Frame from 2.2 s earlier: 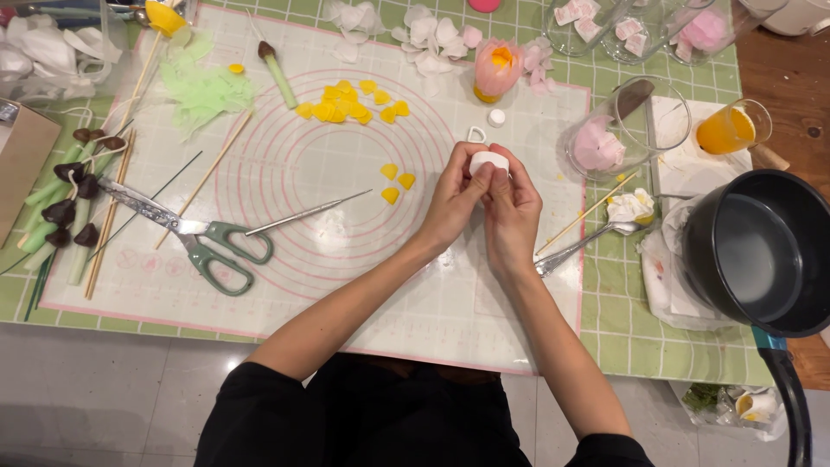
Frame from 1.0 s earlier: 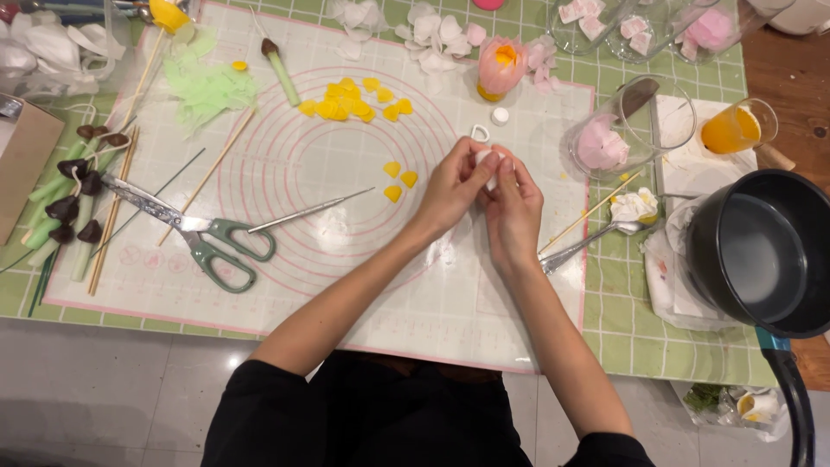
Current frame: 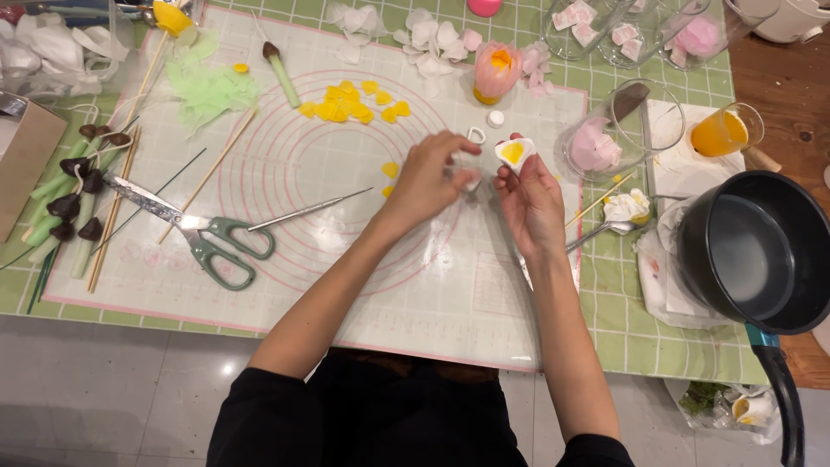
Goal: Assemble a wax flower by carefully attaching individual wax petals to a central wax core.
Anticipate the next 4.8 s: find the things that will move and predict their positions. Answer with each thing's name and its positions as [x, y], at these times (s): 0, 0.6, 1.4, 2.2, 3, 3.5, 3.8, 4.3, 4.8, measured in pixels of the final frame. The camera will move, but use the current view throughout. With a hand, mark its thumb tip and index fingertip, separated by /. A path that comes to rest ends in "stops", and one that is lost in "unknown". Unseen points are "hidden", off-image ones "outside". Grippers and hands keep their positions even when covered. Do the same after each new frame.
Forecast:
white petal mold half (cavity): [515, 153] [494, 168] [514, 151] [515, 150] [515, 148] [513, 148] [511, 150] [498, 151] [497, 152]
metal needle tool: [310, 209] [310, 209] [308, 206] [329, 186] [329, 190] [306, 186] stops
yellow wax petal: [512, 153] [487, 165] hidden hidden hidden hidden hidden hidden hidden
left hand: [474, 173]/[477, 150] [482, 175]/[481, 164] [325, 196]/[325, 184] [345, 184]/[346, 181] [342, 190]/[341, 185] [323, 177]/[318, 165] [382, 167]/[376, 150] [381, 173]/[382, 159] [382, 176]/[387, 155]
right hand: [536, 156]/[514, 137] [494, 171]/[495, 161] [526, 155]/[519, 142] [527, 152]/[520, 146] [529, 150]/[520, 148] [527, 148]/[518, 147] [525, 151]/[517, 147] [516, 152]/[501, 146] [515, 153]/[501, 146]

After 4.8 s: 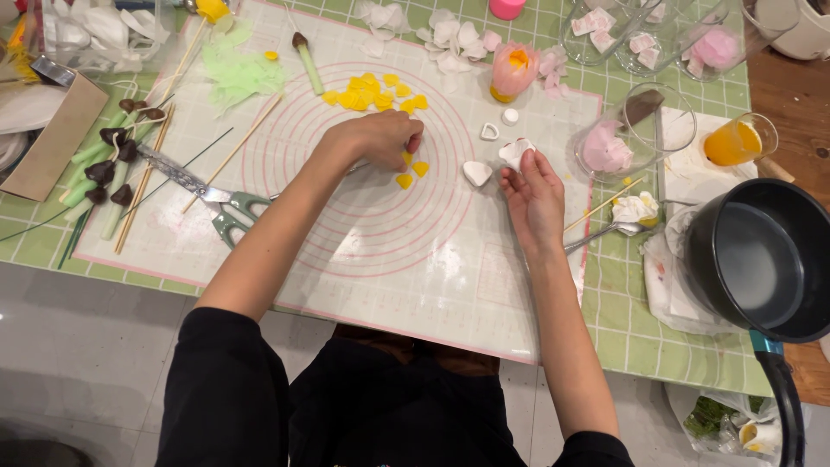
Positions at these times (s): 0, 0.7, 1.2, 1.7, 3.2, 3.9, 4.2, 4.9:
white petal mold half (cavity): [515, 152] [513, 152] [495, 158] [486, 168] [510, 163] [513, 164] [506, 156] [497, 162]
white petal mold half (press): [477, 173] [477, 173] [477, 173] hidden [500, 164] [511, 168] [504, 160] [494, 166]
yellow wax petal: [407, 157] [408, 155] [445, 146] [484, 168] hidden hidden hidden hidden
left hand: [401, 171]/[407, 151] [401, 170]/[408, 149] [435, 152]/[431, 141] [488, 162]/[489, 151] [494, 184]/[523, 140] [519, 175]/[518, 162] [510, 162]/[511, 154] [498, 167]/[495, 159]
right hand: [532, 153]/[518, 147] [531, 154]/[516, 148] [513, 160]/[495, 146] [500, 161]/[483, 147] [512, 160]/[499, 149] [516, 169]/[512, 154] [513, 166]/[505, 145] [502, 169]/[496, 152]

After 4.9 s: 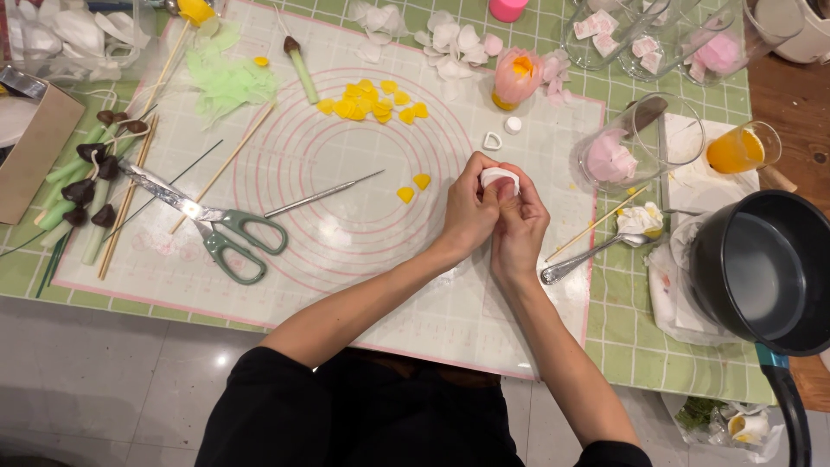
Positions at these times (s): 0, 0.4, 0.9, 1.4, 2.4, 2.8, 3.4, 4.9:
white petal mold half (cavity): [501, 175] [499, 176] hidden hidden hidden [526, 177] [558, 166] [529, 172]
white petal mold half (press): [499, 180] [498, 181] [497, 182] [505, 173] [514, 176] [525, 179] [495, 189] [491, 204]
left hand: [502, 180]/[498, 172] [501, 180]/[497, 177] [500, 181]/[496, 181] [513, 175]/[505, 176] [522, 180]/[520, 171] [518, 213]/[528, 161] [494, 204]/[493, 173] [372, 155]/[365, 146]
right hand: [507, 184]/[500, 165] [505, 183]/[500, 167] [506, 183]/[500, 167] [517, 182]/[511, 158] [531, 181]/[517, 162] [537, 178]/[526, 160] [586, 175]/[555, 150] [540, 172]/[534, 166]

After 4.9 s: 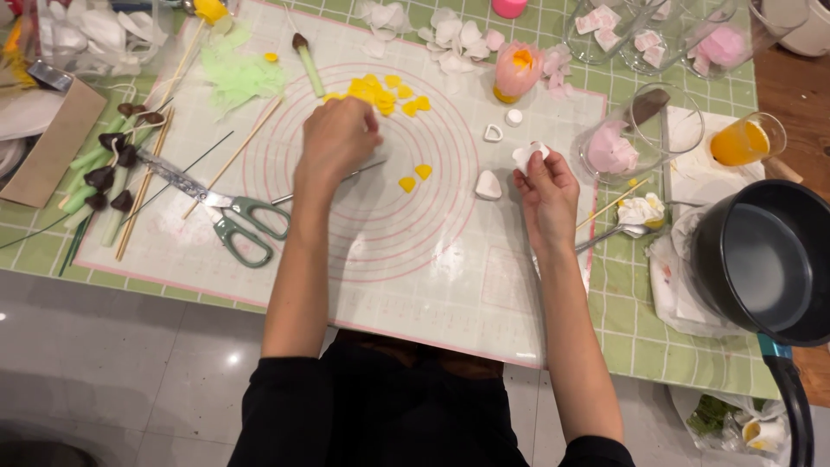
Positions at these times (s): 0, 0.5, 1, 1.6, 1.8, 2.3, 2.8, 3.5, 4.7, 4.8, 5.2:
white petal mold half (cavity): [529, 156] [525, 153] [525, 152] [525, 151] [526, 148] [503, 156] [521, 154] [523, 160] [517, 169] [518, 169] hidden
white petal mold half (press): [488, 185] [488, 185] [488, 185] [488, 185] [488, 185] [488, 185] [488, 185] [523, 153] [517, 175] stops
metal needle tool: [328, 182] [346, 175] [360, 176] [347, 172] [356, 176] stops
yellow wax petal: [423, 171] [423, 171] [423, 171] [409, 166] [411, 166] [494, 156] [524, 156] hidden hidden hidden hidden
left hand: [375, 141]/[369, 132] [350, 174]/[352, 170] [377, 178]/[375, 177] [380, 169]/[386, 153] [401, 169]/[410, 156] [491, 152]/[488, 144] [520, 150]/[516, 129] [523, 178]/[529, 125] [524, 176]/[528, 165] [523, 176]/[527, 166] [525, 172]/[534, 160]
right hand: [541, 156]/[535, 151] [537, 151]/[533, 149] [536, 151]/[532, 150] [538, 150]/[530, 147] [544, 151]/[528, 136] [518, 159]/[503, 136] [543, 154]/[523, 135] [559, 156]/[521, 152] [528, 176]/[518, 160] [526, 177]/[517, 162] [531, 174]/[522, 156]

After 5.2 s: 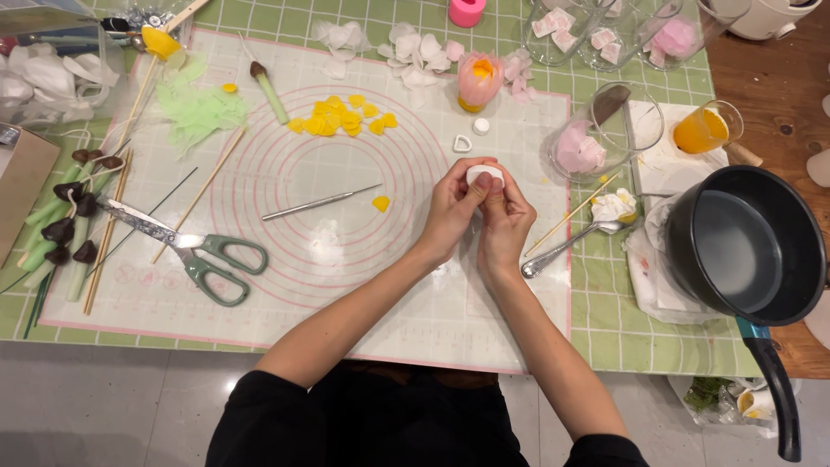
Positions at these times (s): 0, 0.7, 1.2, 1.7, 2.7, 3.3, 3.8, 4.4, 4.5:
white petal mold half (cavity): hidden hidden hidden hidden [491, 167] [508, 160] [509, 163] [499, 163] [492, 167]
white petal mold half (press): [484, 175] [475, 177] [471, 178] [471, 177] [486, 169] [441, 174] stops
metal needle tool: [322, 201] [322, 201] [322, 201] [322, 201] [322, 201] [322, 201] [321, 194] [455, 163] [457, 168]
yellow wax petal: hidden hidden hidden hidden hidden [509, 160] [511, 162] [497, 162] [487, 165]
left hand: [489, 176]/[497, 163] [477, 173]/[480, 170] [474, 174]/[475, 175] [474, 172]/[473, 177] [488, 198]/[491, 146] [446, 192]/[439, 162] [340, 180]/[343, 175] [480, 169]/[474, 159] [484, 176]/[479, 161]
right hand: [495, 177]/[485, 160] [483, 179]/[477, 162] [482, 177]/[471, 165] [482, 177]/[470, 167] [504, 164]/[486, 153] [533, 159]/[502, 142] [541, 164]/[508, 157] [517, 163]/[515, 165] [503, 168]/[504, 167]

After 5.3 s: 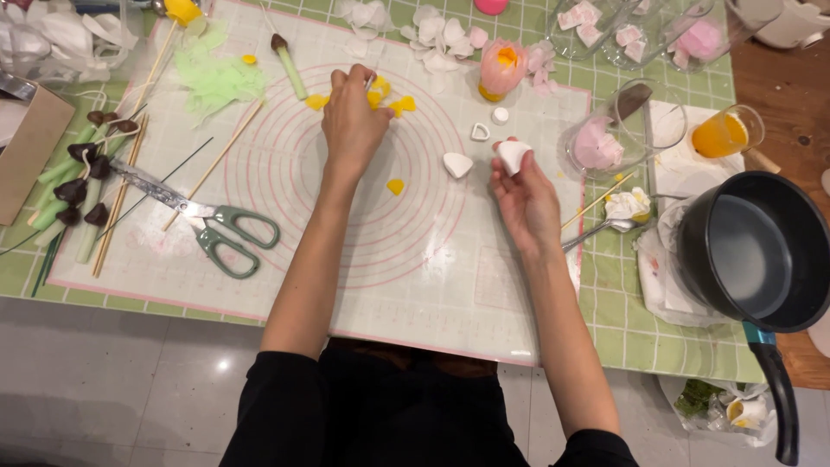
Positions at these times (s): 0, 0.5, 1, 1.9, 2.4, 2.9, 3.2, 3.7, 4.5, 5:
white petal mold half (cavity): [512, 156] [517, 156] [517, 158] [509, 159] [479, 171] [481, 175] [511, 157] [509, 162] hidden hidden
white petal mold half (press): [456, 163] [456, 163] [456, 163] [456, 163] [456, 163] [456, 163] [456, 163] [493, 150] [508, 163] [498, 176]
metal needle tool: [363, 93] [374, 151] stops
yellow wax petal: [396, 187] [396, 187] [396, 187] [448, 174] [482, 166] [482, 177] [515, 160] [512, 163] hidden hidden
left hand: [388, 108]/[372, 80] [387, 180]/[391, 172] [388, 181]/[393, 169] [392, 182]/[396, 169] [477, 165]/[480, 156] [477, 169]/[482, 161] [471, 155]/[472, 137] [497, 173]/[500, 116] [519, 175]/[509, 131] [494, 174]/[500, 166]
right hand: [532, 155]/[512, 142] [534, 152]/[518, 137] [533, 154]/[518, 138] [530, 156]/[512, 140] [502, 163]/[475, 153] [500, 163]/[474, 153] [536, 156]/[510, 145] [539, 154]/[504, 146] [519, 164]/[509, 148] [506, 178]/[499, 164]

